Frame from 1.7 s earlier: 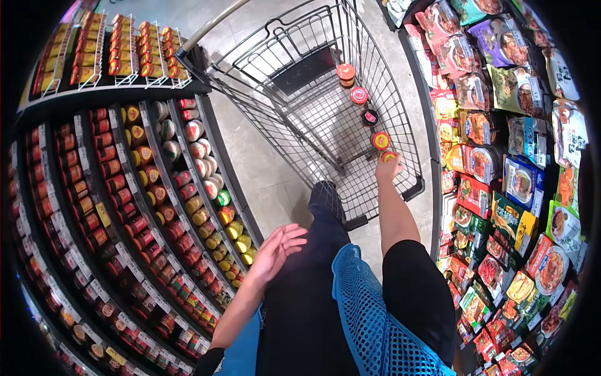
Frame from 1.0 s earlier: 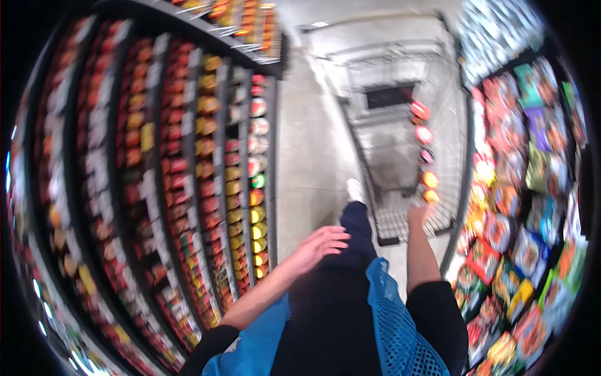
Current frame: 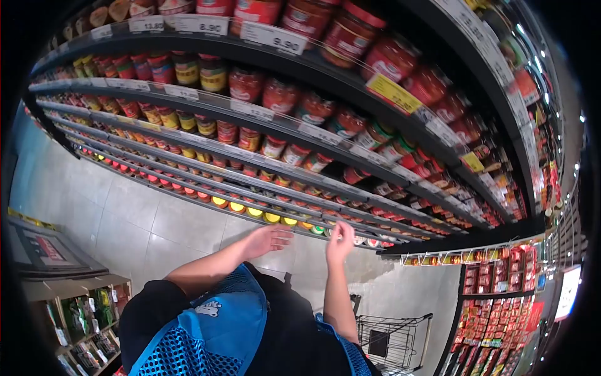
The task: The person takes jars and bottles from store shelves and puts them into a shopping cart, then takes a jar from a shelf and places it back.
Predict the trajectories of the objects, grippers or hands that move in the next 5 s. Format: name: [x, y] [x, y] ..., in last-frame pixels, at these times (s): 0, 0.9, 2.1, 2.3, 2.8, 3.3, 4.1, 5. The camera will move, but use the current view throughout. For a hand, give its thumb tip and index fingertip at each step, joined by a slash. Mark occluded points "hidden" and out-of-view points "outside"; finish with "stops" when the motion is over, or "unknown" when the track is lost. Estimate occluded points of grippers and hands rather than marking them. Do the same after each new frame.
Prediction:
chili jar with green label and yellow lid: [273, 148] [273, 146] [275, 153] [275, 162] [287, 234] [336, 309] [341, 337] [341, 335]
left hand: [278, 225]/[291, 229] [254, 181]/[270, 184] [242, 167]/[260, 163] [245, 172]/[262, 168] [297, 211]/[313, 218] [371, 314]/[366, 323] [368, 328]/[360, 332] [359, 331]/[351, 333]
right hand: [339, 229]/[341, 226] [261, 143]/[272, 142] [263, 158]/[277, 139] [266, 168]/[279, 146] [313, 260]/[336, 240] [372, 343]/[385, 339] [364, 350]/[369, 353] [365, 347]/[370, 351]

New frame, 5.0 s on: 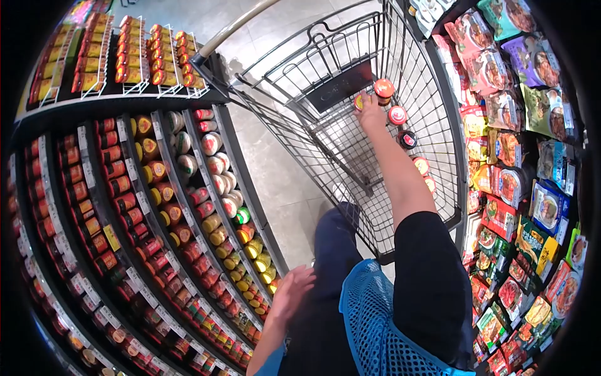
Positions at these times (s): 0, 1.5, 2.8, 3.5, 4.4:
black wire shopping cart: [362, 127] [342, 216] [348, 273] [367, 285] [370, 324]
chili jar with green label and yellow lid: [361, 102] [370, 82] stops
left hand: [292, 273]/[304, 267] [271, 364]/[277, 357] outside outside outside
right hand: [357, 112]/[364, 93] [360, 280]/[367, 264] [369, 297]/[381, 291] [380, 310]/[387, 305] [358, 328]/[365, 321]

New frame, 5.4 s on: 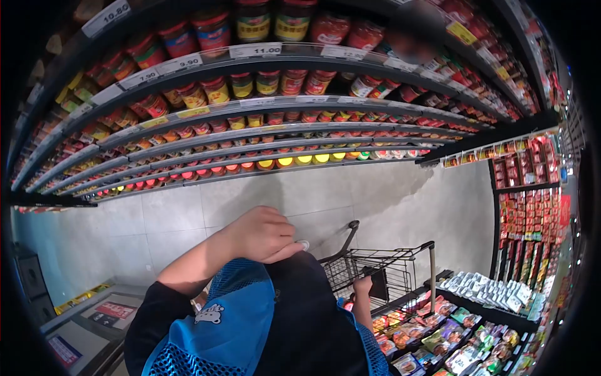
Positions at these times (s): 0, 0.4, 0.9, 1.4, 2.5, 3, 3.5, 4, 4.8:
black wire shopping cart: [376, 277] [378, 290] stops
chili jar with red lid and yellow label: [293, 83] [293, 83] [296, 84] [303, 83] [305, 103] [367, 226] [393, 293] [361, 309] [356, 296]
left hand: [297, 248]/[278, 245] [282, 251]/[290, 235] [219, 249]/[216, 242] [246, 249]/[240, 246] [291, 246]/[292, 238] [337, 196]/[339, 197] [391, 262]/[387, 265] [392, 271]/[386, 276] [374, 263]/[370, 267]
right hand: [357, 277]/[366, 276] [330, 164]/[339, 148] [288, 85]/[302, 76] [295, 80]/[308, 75] [307, 124]/[317, 99] [366, 239]/[385, 221] [385, 300]/[403, 298] [360, 306]/[366, 314] [352, 296]/[360, 299]

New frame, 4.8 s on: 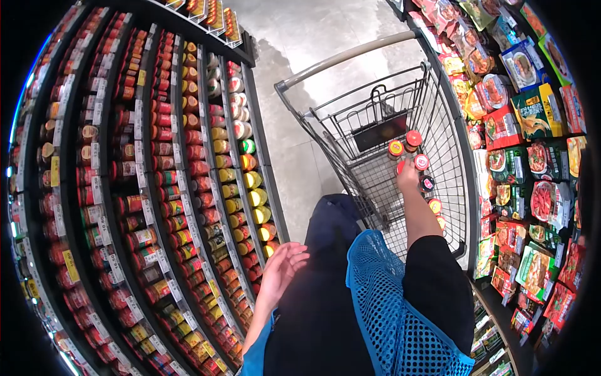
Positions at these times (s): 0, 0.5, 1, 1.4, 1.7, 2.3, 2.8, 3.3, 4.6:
left hand: [285, 249]/[298, 245] [289, 252]/[300, 247] [267, 268]/[280, 261] [238, 300]/[248, 293] [233, 311]/[240, 307] [236, 340]/[238, 334] [245, 349]/[246, 342] [243, 349]/[245, 341] [245, 335]/[250, 328]
right hand: [402, 175]/[407, 160] [400, 172]/[410, 160] [384, 198]/[390, 188] [380, 193]/[382, 196] [347, 180]/[364, 169] [198, 335]/[189, 333] [185, 341]/[183, 337] [183, 341]/[181, 337] [192, 344]/[175, 347]

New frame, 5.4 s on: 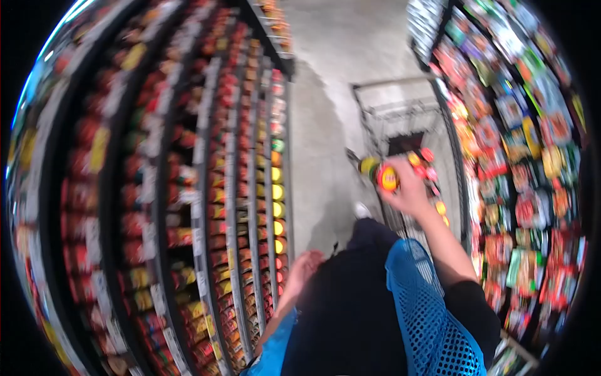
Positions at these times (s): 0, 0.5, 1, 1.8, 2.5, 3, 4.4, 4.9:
dark sauce jar with yellow label and yellow lid: [379, 173] [436, 192] [423, 190] [422, 188] [423, 193] stops
left hand: [306, 253]/[318, 252] [350, 204]/[356, 207] [365, 196]/[368, 200] [369, 198]/[373, 202] [367, 203]/[370, 206] [368, 202]/[371, 205] [339, 231]/[344, 231] [287, 325]/[291, 320]
right hand: [384, 188]/[388, 165] [432, 194]/[442, 183] [421, 192]/[428, 182] [422, 188]/[428, 183] [416, 175]/[423, 166] [419, 179]/[423, 169] [410, 213]/[410, 223] [335, 204]/[337, 200]

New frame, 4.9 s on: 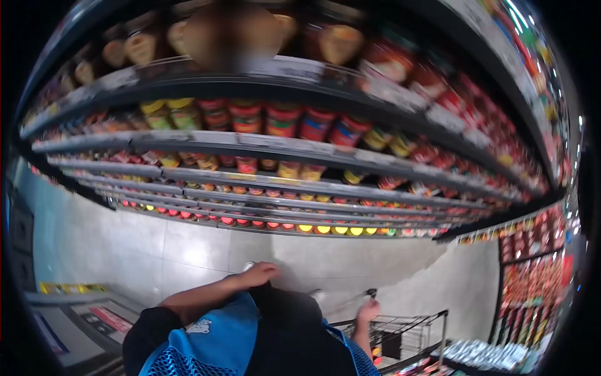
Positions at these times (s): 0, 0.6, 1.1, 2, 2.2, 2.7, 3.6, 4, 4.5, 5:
orange-red sauce jar with red lid: [246, 165] [271, 164] [257, 162] [275, 212] [322, 288] outside [336, 363] stops
left hand: [278, 273]/[280, 274] [248, 253]/[254, 251] [237, 248]/[244, 248] [268, 272]/[272, 273] [282, 281]/[283, 285] [333, 308]/[329, 310] [345, 321]/[340, 320] [342, 323]/[337, 323] [342, 330]/[337, 329] [320, 330]/[317, 328]
right hand: [368, 301]/[370, 302] [244, 180]/[255, 157] [233, 164]/[245, 149] [272, 233]/[283, 215] [321, 300]/[341, 291] outside [337, 362]/[345, 367] [339, 361]/[345, 368] [338, 360]/[343, 369] [347, 361]/[338, 358]

